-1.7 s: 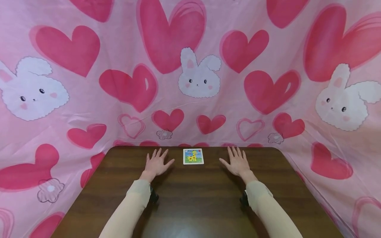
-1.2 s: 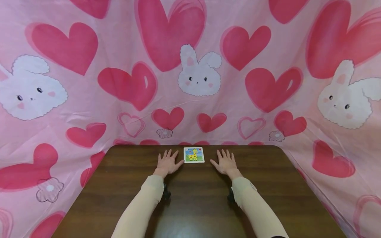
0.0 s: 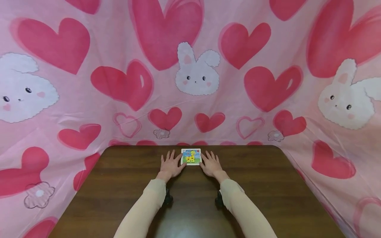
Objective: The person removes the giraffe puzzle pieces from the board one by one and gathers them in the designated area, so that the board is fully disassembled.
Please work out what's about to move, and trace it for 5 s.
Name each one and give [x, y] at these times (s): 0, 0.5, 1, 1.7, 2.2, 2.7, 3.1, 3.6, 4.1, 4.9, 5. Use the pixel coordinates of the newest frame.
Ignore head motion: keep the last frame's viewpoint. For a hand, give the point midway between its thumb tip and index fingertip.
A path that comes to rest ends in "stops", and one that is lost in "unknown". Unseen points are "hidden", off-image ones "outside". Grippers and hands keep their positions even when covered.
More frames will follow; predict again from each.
giraffe puzzle board: [191, 157] [187, 162] [180, 169] [172, 176] [169, 180] stops
blue and white puzzle piece: [186, 153] [181, 157] [174, 164] [166, 171] stops
blue and yellow giraffe-head puzzle piece: [192, 153] [187, 157] [180, 163] [173, 170] [170, 173] stops
blue puzzle piece with red spot: [197, 152] [193, 157] [187, 162] [180, 170] [177, 172] hidden hidden hidden hidden hidden hidden
left hand: [184, 160] [178, 166] [171, 174] [162, 183] stops
right hand: [200, 160] [196, 166] [189, 173] [182, 181] [179, 183] [170, 175] [165, 176] stops

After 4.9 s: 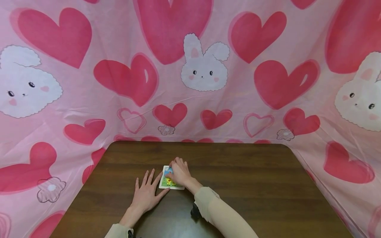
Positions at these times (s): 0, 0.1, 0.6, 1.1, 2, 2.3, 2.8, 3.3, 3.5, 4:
blue and white puzzle piece: [168, 170] [168, 170] [169, 170] [168, 170] [170, 169] [169, 169] [170, 168] [176, 162] [183, 161] [199, 158]
right hand: [166, 173] [166, 173] [166, 173] [164, 172] [165, 172] [166, 172] [166, 172] [175, 164] [182, 162] [199, 160]

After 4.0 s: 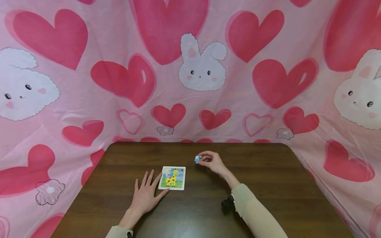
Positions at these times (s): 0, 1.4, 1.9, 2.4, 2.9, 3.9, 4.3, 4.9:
right hand: [198, 160] [206, 160] [194, 160] [175, 168] [170, 175] [169, 175] [169, 175] [170, 169]

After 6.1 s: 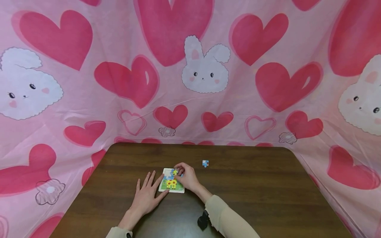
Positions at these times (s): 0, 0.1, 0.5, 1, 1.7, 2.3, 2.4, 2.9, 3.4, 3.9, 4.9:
blue and yellow giraffe-head puzzle piece: [175, 172] [175, 172] [176, 168] [186, 163] [214, 159] [226, 161] stops
right hand: [173, 175] [174, 175] [175, 170] [187, 164] [216, 161] [228, 163] [230, 163] [232, 164] [225, 162] [195, 167] [178, 181]

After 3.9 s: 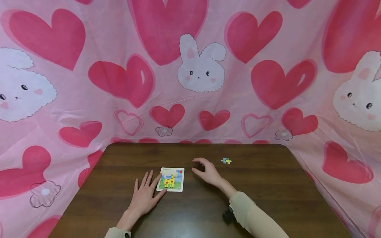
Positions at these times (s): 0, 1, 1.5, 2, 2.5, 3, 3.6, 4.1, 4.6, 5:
right hand: [192, 166] [176, 180] [175, 180] [173, 181] [174, 181] [174, 181] [174, 179] [180, 178] stops

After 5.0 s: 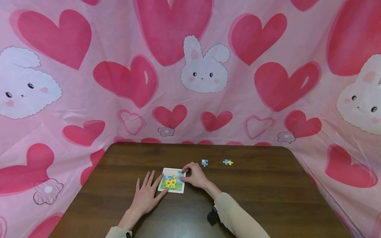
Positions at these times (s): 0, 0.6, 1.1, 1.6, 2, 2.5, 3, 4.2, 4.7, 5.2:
blue puzzle piece with red spot: [180, 174] [181, 174] [181, 175] [181, 174] [181, 173] [183, 172] [205, 161] [251, 163] [254, 165] [254, 166]
right hand: [180, 178] [179, 178] [177, 180] [177, 178] [177, 177] [179, 175] [204, 164] [252, 164] [256, 167] [252, 163]

